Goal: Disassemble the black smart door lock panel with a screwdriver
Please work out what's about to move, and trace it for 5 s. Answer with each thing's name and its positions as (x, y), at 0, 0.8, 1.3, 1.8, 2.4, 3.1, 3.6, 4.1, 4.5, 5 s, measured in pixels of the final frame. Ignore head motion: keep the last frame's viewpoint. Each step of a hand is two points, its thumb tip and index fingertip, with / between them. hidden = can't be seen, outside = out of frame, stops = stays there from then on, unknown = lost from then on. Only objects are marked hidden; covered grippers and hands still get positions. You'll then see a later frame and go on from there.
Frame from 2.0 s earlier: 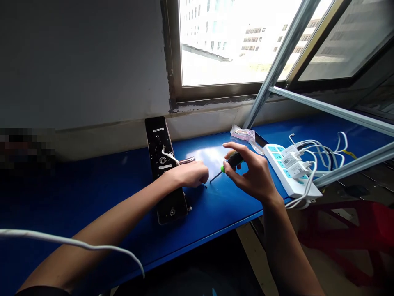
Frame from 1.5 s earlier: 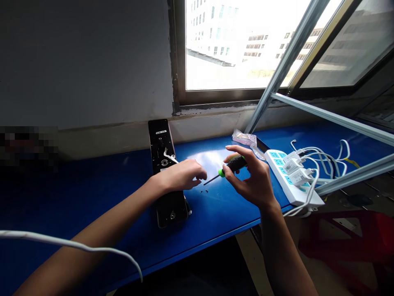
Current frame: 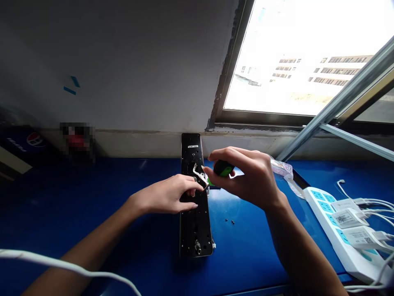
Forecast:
green and black screwdriver: (219, 173) (216, 176) (214, 180) (219, 177) (216, 179) (218, 178) (220, 177) (221, 178) (220, 178) (219, 175)
left hand: (198, 206)/(205, 199) (197, 207)/(201, 200) (192, 207)/(196, 192) (191, 207)/(200, 190) (191, 204)/(200, 190) (186, 190)/(200, 188) (188, 185)/(192, 187) (194, 186)/(202, 183) (203, 187)/(189, 184) (196, 186)/(194, 190)
right hand: (208, 168)/(211, 164) (205, 174)/(214, 170) (203, 180)/(202, 171) (210, 180)/(204, 161) (212, 182)/(201, 162) (214, 179)/(204, 161) (214, 175)/(206, 162) (216, 179)/(203, 159) (218, 177)/(203, 156) (215, 178)/(203, 159)

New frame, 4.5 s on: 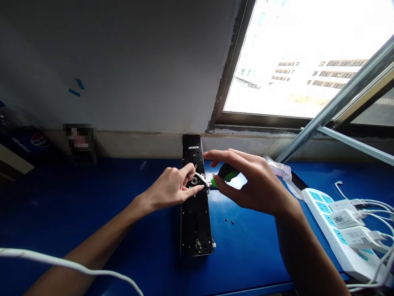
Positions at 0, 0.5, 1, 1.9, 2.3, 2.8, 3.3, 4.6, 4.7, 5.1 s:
green and black screwdriver: (220, 178) (219, 175) (220, 174) (227, 174) (245, 182) (259, 187) (263, 188) (260, 187) (258, 186) (232, 172)
small black screw: hidden hidden hidden (204, 191) hidden hidden hidden (230, 217) stops
left hand: (203, 187)/(190, 184) (197, 186)/(194, 190) (196, 194)/(199, 196) (204, 195)/(204, 198) (214, 204)/(218, 208) (221, 208)/(225, 214) (223, 212)/(226, 216) (227, 214)/(224, 220) (228, 209)/(223, 218) (188, 189)/(190, 190)
right hand: (218, 177)/(204, 157) (215, 177)/(204, 159) (215, 179)/(205, 159) (228, 178)/(219, 154) (243, 184)/(222, 162) (257, 191)/(234, 168) (263, 190)/(238, 168) (256, 187)/(234, 168) (254, 187)/(233, 167) (229, 178)/(219, 148)

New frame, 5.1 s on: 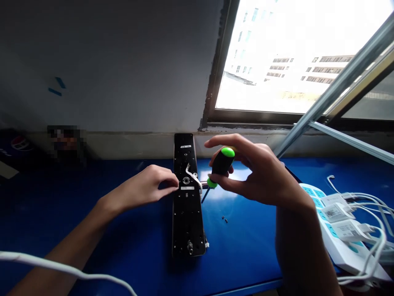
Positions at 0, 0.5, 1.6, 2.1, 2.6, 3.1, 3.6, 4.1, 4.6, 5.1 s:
green and black screwdriver: (217, 173) (183, 155) (175, 163) (186, 166) (195, 169) stops
black smart door lock panel: (187, 194) (187, 195) (187, 196) (189, 200) (191, 205) (193, 211) stops
left hand: (177, 190)/(181, 191) (169, 193)/(179, 181) (182, 189)/(183, 171) (185, 194)/(183, 179) unknown
right hand: (215, 178)/(204, 147) (180, 162)/(175, 137) (173, 165)/(167, 147) (179, 171)/(184, 164) (189, 176)/(190, 167) (193, 176)/(178, 163) (188, 175)/(180, 162) (193, 177)/(175, 154) (185, 176)/(182, 161) (194, 175)/(179, 158)

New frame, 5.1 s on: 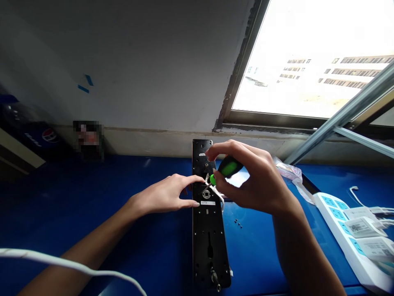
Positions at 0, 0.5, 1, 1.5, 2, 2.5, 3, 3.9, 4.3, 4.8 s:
green and black screwdriver: (221, 173) (220, 173) (219, 172) (215, 173) (217, 173) (215, 172) (235, 164) (275, 186) (293, 187) (289, 187)
left hand: (202, 205)/(207, 184) (201, 205)/(207, 187) (202, 205)/(205, 189) (203, 205)/(203, 188) (203, 206)/(202, 189) (202, 206)/(202, 188) (205, 200)/(207, 186) (236, 208)/(235, 217) (233, 212)/(235, 220) (233, 211)/(234, 219)
right hand: (218, 176)/(207, 158) (212, 175)/(207, 159) (216, 178)/(204, 154) (208, 180)/(204, 157) (215, 176)/(202, 151) (210, 176)/(200, 152) (232, 169)/(227, 142) (270, 189)/(250, 165) (289, 190)/(266, 166) (285, 189)/(262, 167)

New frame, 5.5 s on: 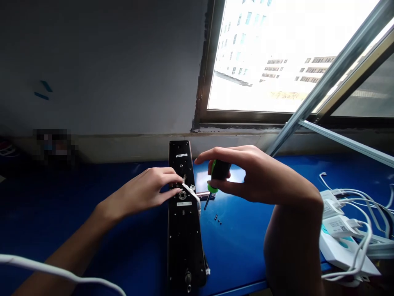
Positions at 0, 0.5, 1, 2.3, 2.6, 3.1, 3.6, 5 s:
green and black screwdriver: (216, 179) (199, 158) (200, 166) stops
left hand: (181, 191)/(187, 186) (181, 201)/(187, 188) (185, 205)/(190, 189) (182, 206)/(189, 188) stops
right hand: (214, 186)/(196, 165) (196, 159)/(188, 142) (192, 167)/(191, 158) (200, 167)/(191, 156) (196, 168)/(188, 152) (197, 170)/(190, 156) stops

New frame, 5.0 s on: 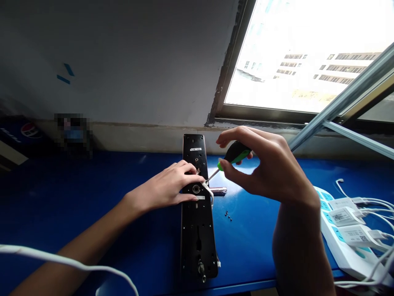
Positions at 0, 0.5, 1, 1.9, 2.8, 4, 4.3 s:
green and black screwdriver: (229, 159) (230, 158) (244, 155) (274, 171) (270, 172) (219, 152) (218, 154)
black smart door lock panel: (197, 206) (197, 206) (197, 206) (197, 206) (197, 206) (193, 209) (187, 217)
small black screw: hidden hidden (205, 181) hidden (229, 211) stops
left hand: (196, 199)/(205, 184) (197, 199)/(206, 183) (208, 184)/(208, 184) (224, 203)/(227, 211) (234, 202)/(235, 205) (193, 201)/(188, 188) (185, 210)/(180, 199)
right hand: (223, 162)/(218, 147) (223, 160)/(216, 141) (243, 154)/(234, 134) (273, 174)/(254, 157) (267, 174)/(250, 157) (215, 153)/(215, 137) (215, 156)/(213, 140)

